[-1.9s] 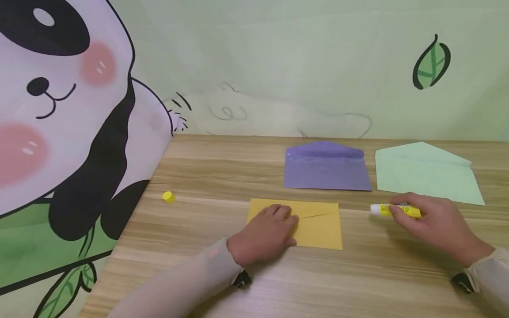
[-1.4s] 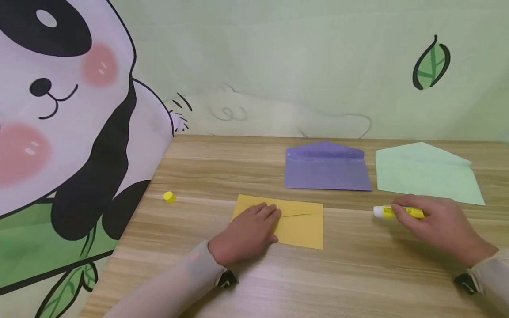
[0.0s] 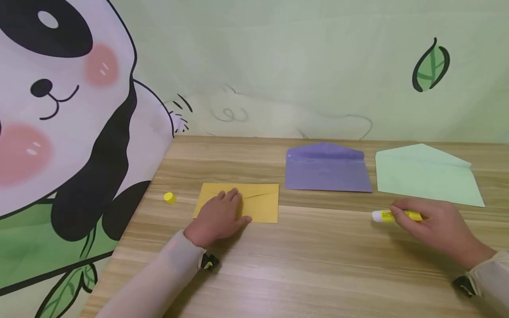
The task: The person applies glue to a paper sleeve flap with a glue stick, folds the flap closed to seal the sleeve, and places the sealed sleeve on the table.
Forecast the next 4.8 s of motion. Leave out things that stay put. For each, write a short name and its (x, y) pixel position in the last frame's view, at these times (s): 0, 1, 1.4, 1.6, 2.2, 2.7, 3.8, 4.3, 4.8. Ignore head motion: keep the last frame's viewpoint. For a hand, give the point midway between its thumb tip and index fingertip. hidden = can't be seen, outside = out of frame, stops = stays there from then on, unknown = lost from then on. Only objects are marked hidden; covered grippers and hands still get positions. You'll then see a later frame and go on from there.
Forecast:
yellow paper envelope: (238, 202) (239, 180) (239, 172) stops

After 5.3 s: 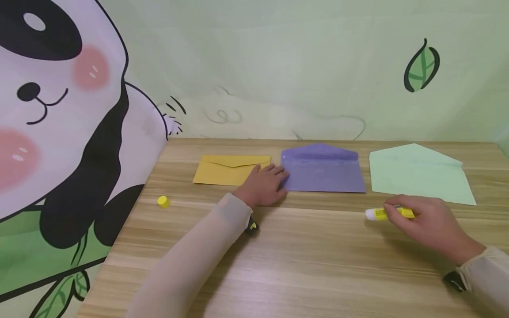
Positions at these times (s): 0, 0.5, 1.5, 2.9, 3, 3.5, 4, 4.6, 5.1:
purple paper envelope: (322, 170) (321, 177) (321, 194) (323, 218) stops
yellow glue stick: (390, 214) (390, 214) (387, 216) (384, 217) (384, 217) (382, 217) (385, 217) (382, 216) (373, 215)
left hand: (283, 179) (281, 182) (279, 198) (277, 222) (277, 224) (277, 226) (277, 224) (278, 216) (277, 212)
right hand: (371, 207) (372, 206) (369, 209) (367, 210) (367, 210) (365, 210) (367, 209) (364, 210) (355, 209)

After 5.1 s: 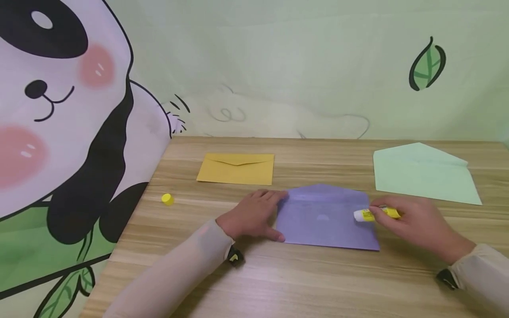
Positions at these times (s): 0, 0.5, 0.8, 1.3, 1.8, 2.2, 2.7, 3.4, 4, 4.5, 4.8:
yellow glue stick: (377, 214) (351, 195) (334, 197) (312, 197) (301, 196) (304, 196) (302, 199) (307, 200) (318, 201) (326, 201) (329, 201)
right hand: (359, 208) (338, 195) (324, 196) (302, 194) (295, 192) (296, 193) (294, 198) (299, 200) (309, 201) (319, 201) (322, 200)

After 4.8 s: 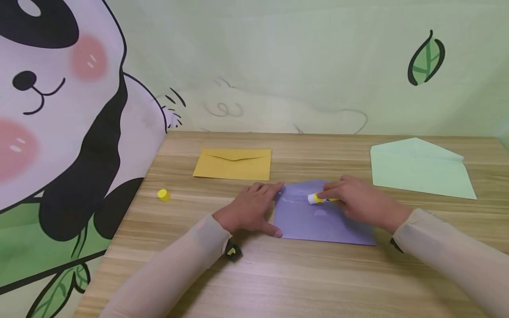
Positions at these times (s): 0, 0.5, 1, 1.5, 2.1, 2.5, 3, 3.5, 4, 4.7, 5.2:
yellow glue stick: (327, 197) (334, 198) (350, 197) (367, 199) (357, 197) (340, 197) (325, 197) (319, 196) (312, 197) (309, 198) (319, 199)
right hand: (319, 196) (326, 196) (342, 197) (357, 196) (346, 198) (331, 198) (321, 196) (304, 195) (302, 197) (296, 203) (307, 204)

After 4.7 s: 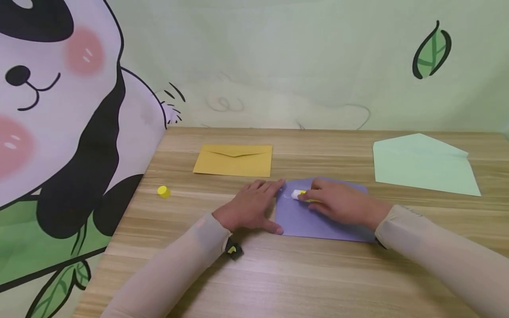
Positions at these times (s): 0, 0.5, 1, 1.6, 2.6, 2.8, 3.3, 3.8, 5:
yellow glue stick: (310, 195) (320, 196) (332, 195) (330, 192) (336, 200) (338, 200) (343, 199) (353, 198) (365, 193)
right hand: (297, 200) (308, 201) (320, 192) (321, 193) (326, 201) (328, 202) (335, 202) (347, 202) (353, 194)

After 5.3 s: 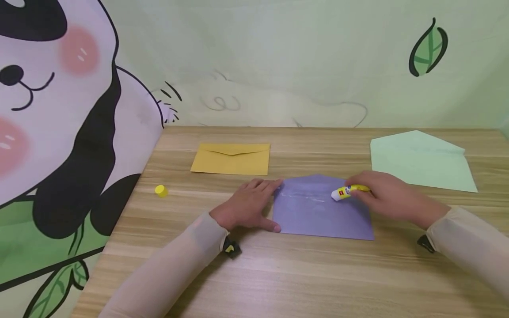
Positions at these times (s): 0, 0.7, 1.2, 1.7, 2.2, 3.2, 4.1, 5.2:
yellow glue stick: (351, 191) (325, 191) (308, 191) (298, 193) (317, 194) (352, 197) (377, 195) (378, 192)
right hand: (338, 188) (315, 188) (299, 189) (290, 190) (308, 192) (340, 194) (364, 193) (363, 190)

